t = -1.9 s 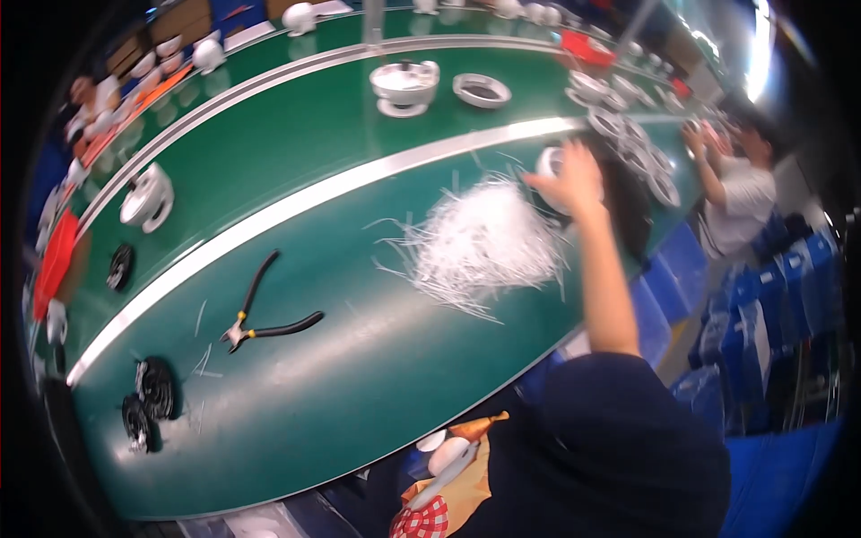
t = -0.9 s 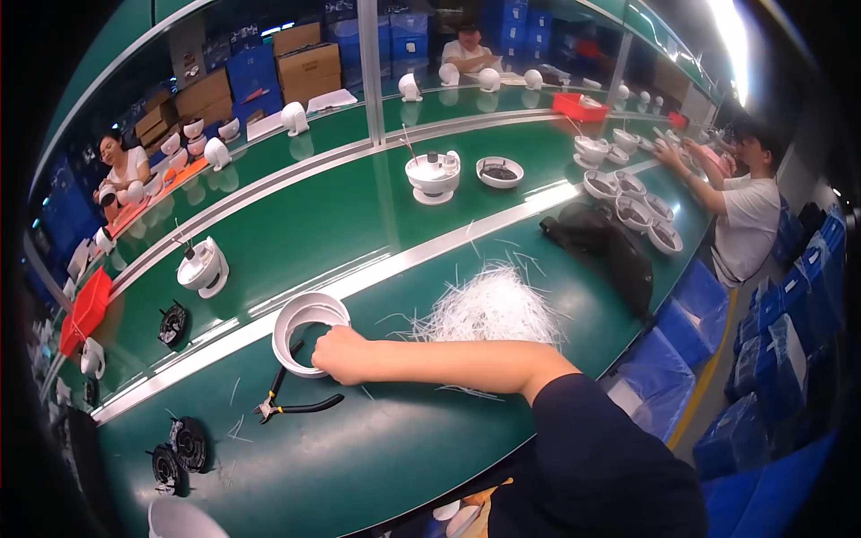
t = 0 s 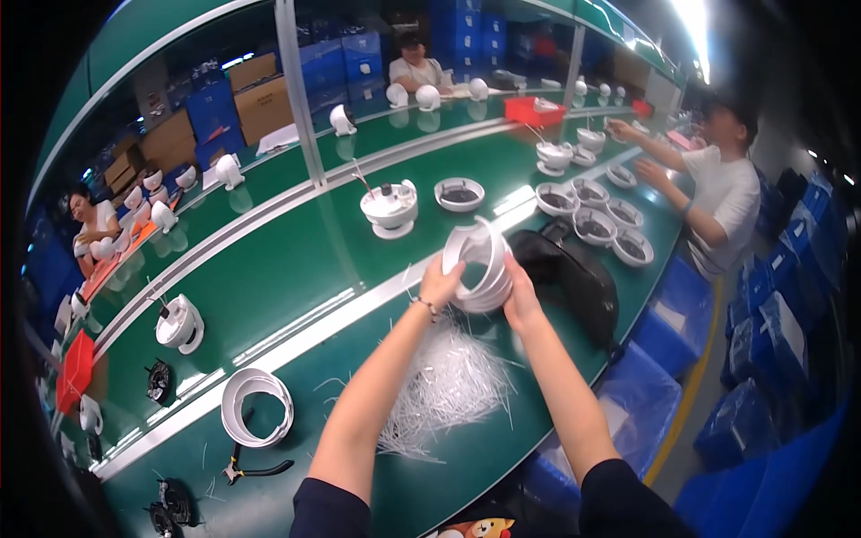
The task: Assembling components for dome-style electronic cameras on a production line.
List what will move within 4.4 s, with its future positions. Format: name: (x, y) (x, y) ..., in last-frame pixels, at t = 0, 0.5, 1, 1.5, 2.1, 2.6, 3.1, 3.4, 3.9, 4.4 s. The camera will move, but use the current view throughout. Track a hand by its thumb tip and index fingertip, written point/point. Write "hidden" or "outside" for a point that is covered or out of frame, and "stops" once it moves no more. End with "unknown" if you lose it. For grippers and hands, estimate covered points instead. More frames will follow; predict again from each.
tall stack of white plastic rings: hidden hidden hidden outside outside outside (501, 338) (547, 303) (451, 323) (451, 323)
black and yellow cutting pliers: (245, 467) (245, 467) (245, 467) (245, 467) (245, 467) (245, 467) (245, 467) (245, 467) (245, 467) (223, 496)
left hand: (458, 262)/(451, 256) (391, 240)/(380, 225) (171, 502)/(149, 483) outside outside outside (462, 329)/(479, 335) (523, 306)/(507, 304) (227, 452)/(226, 436) (227, 510)/(216, 498)
right hand: (511, 254)/(494, 254) (560, 256)/(555, 247) (316, 433)/(290, 393) outside outside outside/(239, 527) (556, 357)/(525, 337) (576, 311)/(560, 301) (315, 482)/(280, 464) (263, 517)/(215, 484)

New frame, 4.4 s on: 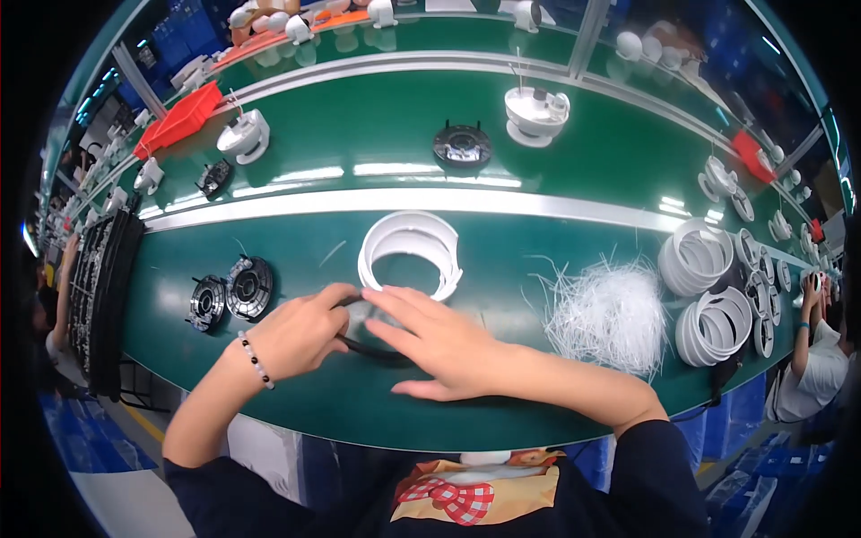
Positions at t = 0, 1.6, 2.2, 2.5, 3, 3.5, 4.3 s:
black and yellow cutting pliers: (357, 334) (574, 89) (589, 97) (619, 92) (619, 72) (678, 88) (479, 142)
white dome camera housing with wires: (535, 114) (575, 124) (592, 125) (610, 113) (616, 108) stops
black ring with circuit board: (461, 148) (461, 148) (461, 148) (461, 148) (461, 148) (543, 136) (250, 300)
left hand: (344, 352)/(338, 331) (547, 108)/(543, 107) (564, 111)/(561, 112) (570, 104)/(567, 105) (564, 122)/(541, 109) (535, 143)/(523, 135) (241, 294)/(238, 271)
right hand: (405, 386)/(374, 320) (602, 100)/(582, 88) (614, 101)/(595, 94) (644, 100)/(630, 91) (645, 85)/(626, 62) (708, 119)/(691, 69) (532, 141)/(478, 102)

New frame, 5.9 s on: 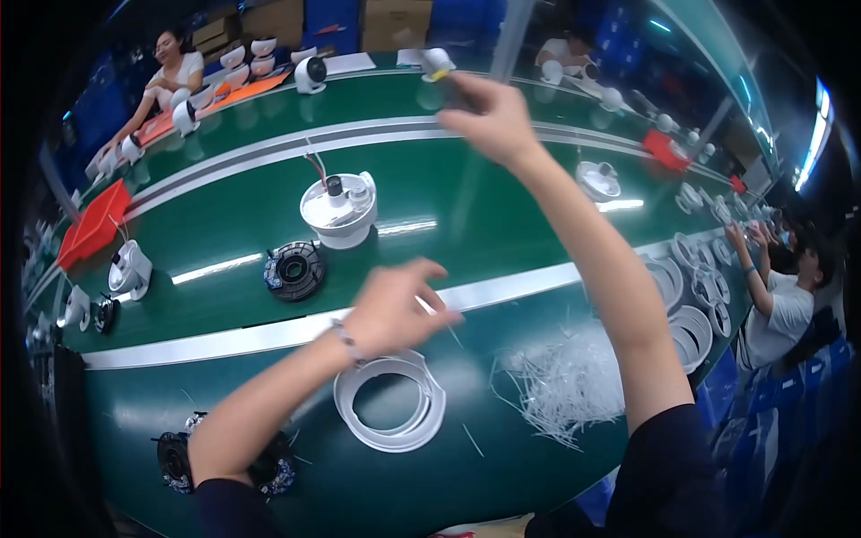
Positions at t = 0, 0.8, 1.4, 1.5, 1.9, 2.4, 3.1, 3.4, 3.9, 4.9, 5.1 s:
black and yellow cutting pliers: (447, 81) (496, 451) (457, 472) (459, 465) (461, 463) (479, 471) (491, 427) (540, 403) (353, 281) (502, 236) (518, 264)
white dome camera housing with wires: (129, 270) (129, 270) (129, 270) (129, 270) (129, 270) (129, 270) (129, 270) (163, 257) (171, 245) (260, 321) (272, 231)
black ring with circuit board: (270, 465) (246, 465) (205, 393) stops
black ring with circuit board: (293, 270) (293, 270) (293, 270) (293, 270) (342, 266) (242, 481) (215, 483) stops
left hand: (443, 306)/(428, 272) (245, 429)/(214, 406) (195, 365)/(197, 355) (198, 333)/(201, 322) (325, 260)/(302, 241) (218, 473)/(206, 446) (119, 347)/(114, 343) (155, 257)/(155, 269) (169, 245)/(174, 238) (276, 221)/(249, 184) (285, 182)/(278, 167)
right hand: (438, 127)/(436, 86) (501, 464)/(490, 430) (465, 487)/(455, 455) (469, 481)/(459, 449) (478, 473)/(466, 442) (488, 479)/(476, 450) (484, 455)/(484, 409) (520, 441)/(524, 382) (391, 327)/(363, 253) (508, 283)/(517, 216) (522, 310)/(532, 243)

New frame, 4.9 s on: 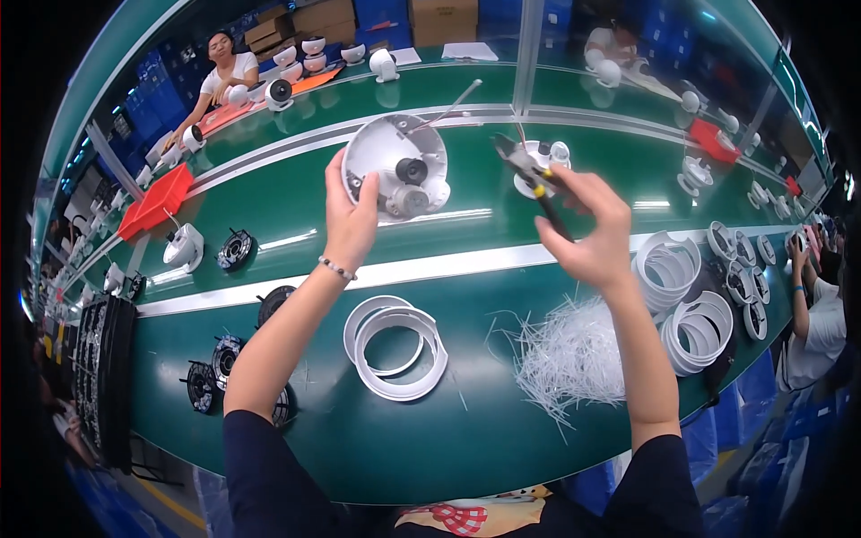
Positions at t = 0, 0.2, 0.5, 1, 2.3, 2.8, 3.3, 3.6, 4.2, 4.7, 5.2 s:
black and yellow cutting pliers: (541, 183) (554, 204) (554, 225) (552, 294) (546, 327) (505, 319) (328, 215) (371, 204) (558, 259) (591, 350) (629, 375)
white dome camera housing with wires: (396, 167) (392, 150) (382, 183) (370, 180) stops
white dome camera housing with wires: (183, 247) (183, 247) (183, 247) (183, 247) (212, 243) (206, 206) (257, 225) (300, 223) (444, 221) (373, 182) (327, 222)
black ring with circuit board: (235, 250) (235, 250) (235, 250) (245, 249) (198, 318) stops
left hand: (375, 172)/(352, 147) (379, 150)/(372, 139) (399, 168)/(400, 171) (275, 247)/(260, 236) (202, 241)/(208, 242) (207, 209)/(212, 203) (254, 230)/(242, 199) (289, 230)/(274, 190) (426, 224)/(411, 191) (362, 180)/(364, 181) (239, 355)/(229, 320)
right hand: (547, 220)/(551, 168) (558, 242)/(563, 189) (554, 261)/(558, 210) (550, 324)/(551, 278) (539, 358)/(546, 311) (498, 351)/(498, 297) (374, 254)/(349, 193) (415, 243)/(395, 179) (567, 292)/(577, 250) (588, 371)/(604, 331) (607, 397)/(632, 357)

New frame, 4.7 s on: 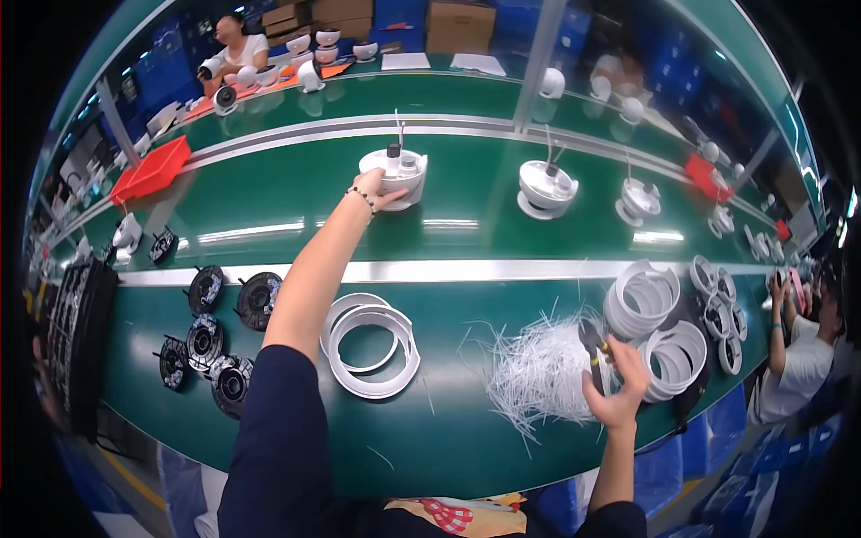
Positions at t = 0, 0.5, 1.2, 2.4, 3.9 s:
black and yellow cutting pliers: (597, 354) (630, 379) (592, 413) (566, 436) (538, 433)
white dome camera housing with wires: (394, 176) (373, 204) stops
left hand: (385, 172)/(384, 174) (255, 331)/(249, 291) (310, 373)/(294, 339) (398, 453)/(396, 423) (304, 351)/(308, 343)
right hand: (593, 373)/(611, 337) (606, 398)/(632, 363) (570, 430)/(590, 392) (544, 452)/(564, 412) (517, 443)/(538, 409)

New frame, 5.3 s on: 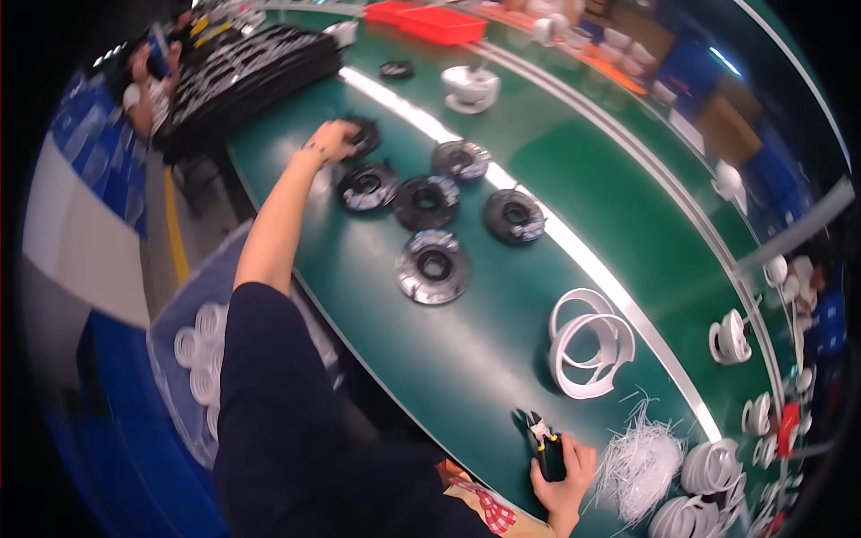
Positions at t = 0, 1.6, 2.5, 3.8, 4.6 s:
tall stack of white plastic rings: hidden hidden (742, 374) (711, 430) (584, 451)
black and yellow cutting pliers: (545, 444) (538, 414) stops
black ring with circuit board: (357, 137) (379, 131) stops
left hand: (353, 147)/(361, 131) (467, 333)/(489, 339) (729, 338)/(730, 342) (707, 410)/(698, 402) (267, 358)/(245, 352)
right hand: (541, 464)/(565, 436) (417, 440)/(431, 415) (738, 396)/(721, 383) (620, 470)/(656, 449) (426, 383)/(411, 321)

